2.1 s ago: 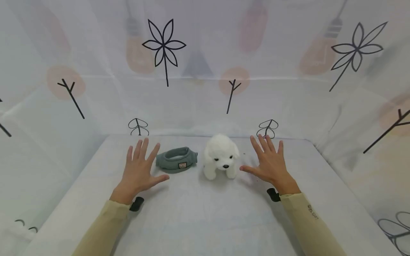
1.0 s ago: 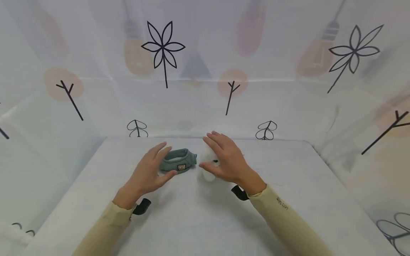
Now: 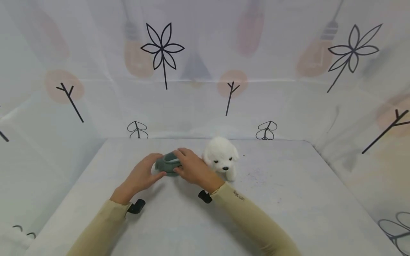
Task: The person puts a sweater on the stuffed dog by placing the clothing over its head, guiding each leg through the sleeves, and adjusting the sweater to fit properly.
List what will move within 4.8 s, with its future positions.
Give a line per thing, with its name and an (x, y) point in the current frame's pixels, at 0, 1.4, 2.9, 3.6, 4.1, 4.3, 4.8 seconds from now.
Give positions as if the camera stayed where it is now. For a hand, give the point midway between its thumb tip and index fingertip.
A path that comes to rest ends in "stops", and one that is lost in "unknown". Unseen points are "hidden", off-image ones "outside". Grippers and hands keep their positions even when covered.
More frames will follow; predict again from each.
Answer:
small green sweater: (170, 164) (170, 166) (213, 137) (219, 147) (220, 153) stops
left hand: (170, 166) (171, 168) (209, 136) (220, 148) (223, 156) (222, 158) (219, 155)
right hand: (178, 161) (179, 168) (225, 137) (230, 147) (228, 156) stops

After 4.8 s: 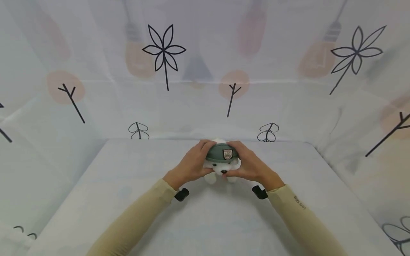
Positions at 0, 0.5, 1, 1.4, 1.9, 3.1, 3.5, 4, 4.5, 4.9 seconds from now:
small green sweater: (221, 153) (211, 148) (203, 144) (205, 150) (206, 151) (208, 153) stops
white stuffed dog: (220, 164) (212, 160) (207, 164) (207, 164) (208, 165) (208, 163) (207, 163) (205, 152) stops
left hand: (221, 157) (207, 152) (199, 152) (199, 154) (201, 154) (205, 158) (205, 159) (206, 159) (199, 157) (203, 155)
right hand: (230, 161) (222, 154) (216, 149) (219, 152) (218, 153) (221, 153) (220, 154) (220, 157) (223, 155) (224, 154)

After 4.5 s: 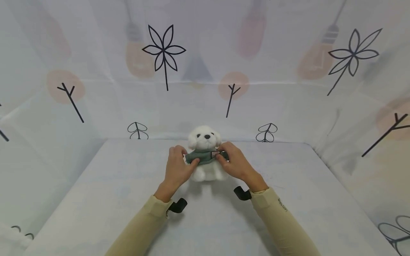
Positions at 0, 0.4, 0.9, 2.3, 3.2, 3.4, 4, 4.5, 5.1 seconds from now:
white stuffed dog: (205, 150) (205, 149) (209, 148) (207, 145) (211, 147) stops
left hand: (198, 157) (202, 155) (214, 162) (211, 158) (214, 161) (212, 163) stops
right hand: (222, 155) (223, 154) (223, 151) (213, 158) (213, 163) stops

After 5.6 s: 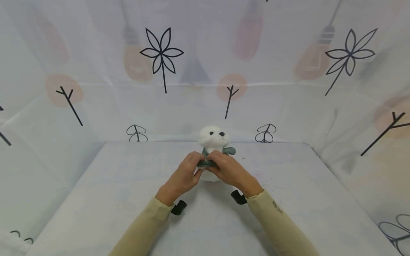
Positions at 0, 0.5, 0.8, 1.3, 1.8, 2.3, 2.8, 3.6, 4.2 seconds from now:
white stuffed dog: (213, 148) (211, 153) (212, 153) (213, 155) (215, 161) (217, 168) (217, 168) (212, 169) (204, 163)
left hand: (210, 166) (205, 166) (205, 165) (206, 167) (208, 165) (211, 165) (208, 170) (209, 160) (199, 160)
right hand: (213, 168) (213, 168) (212, 171) (211, 165) (216, 162) (216, 162) (221, 156) (211, 162) (213, 159)

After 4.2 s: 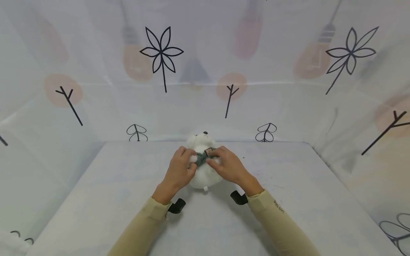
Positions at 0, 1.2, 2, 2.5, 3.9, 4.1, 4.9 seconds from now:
white stuffed dog: (204, 162) (204, 164) (200, 169) stops
left hand: (199, 160) (195, 163) (194, 161) (199, 163) (208, 157) (207, 159) (205, 166)

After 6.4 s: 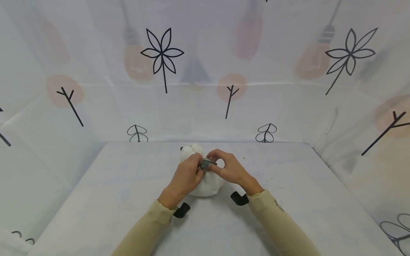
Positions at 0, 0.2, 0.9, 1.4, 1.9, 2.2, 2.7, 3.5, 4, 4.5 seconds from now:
small green sweater: (206, 164) (209, 165) (208, 165) (205, 166) (204, 165) (204, 162) (205, 167) (208, 175) (209, 172) (208, 168)
white stuffed dog: (202, 173) (204, 173) (204, 173) (207, 172) (206, 172) (201, 160) (200, 155) (204, 155) (203, 155) (207, 155)
left hand: (208, 166) (208, 171) (210, 169) (206, 167) (211, 166) (200, 159) (202, 165) (206, 169) (206, 171) (205, 164)
right hand: (213, 162) (217, 161) (215, 161) (220, 156) (215, 161) (220, 156) (219, 160) (219, 168) (221, 163) (223, 158)

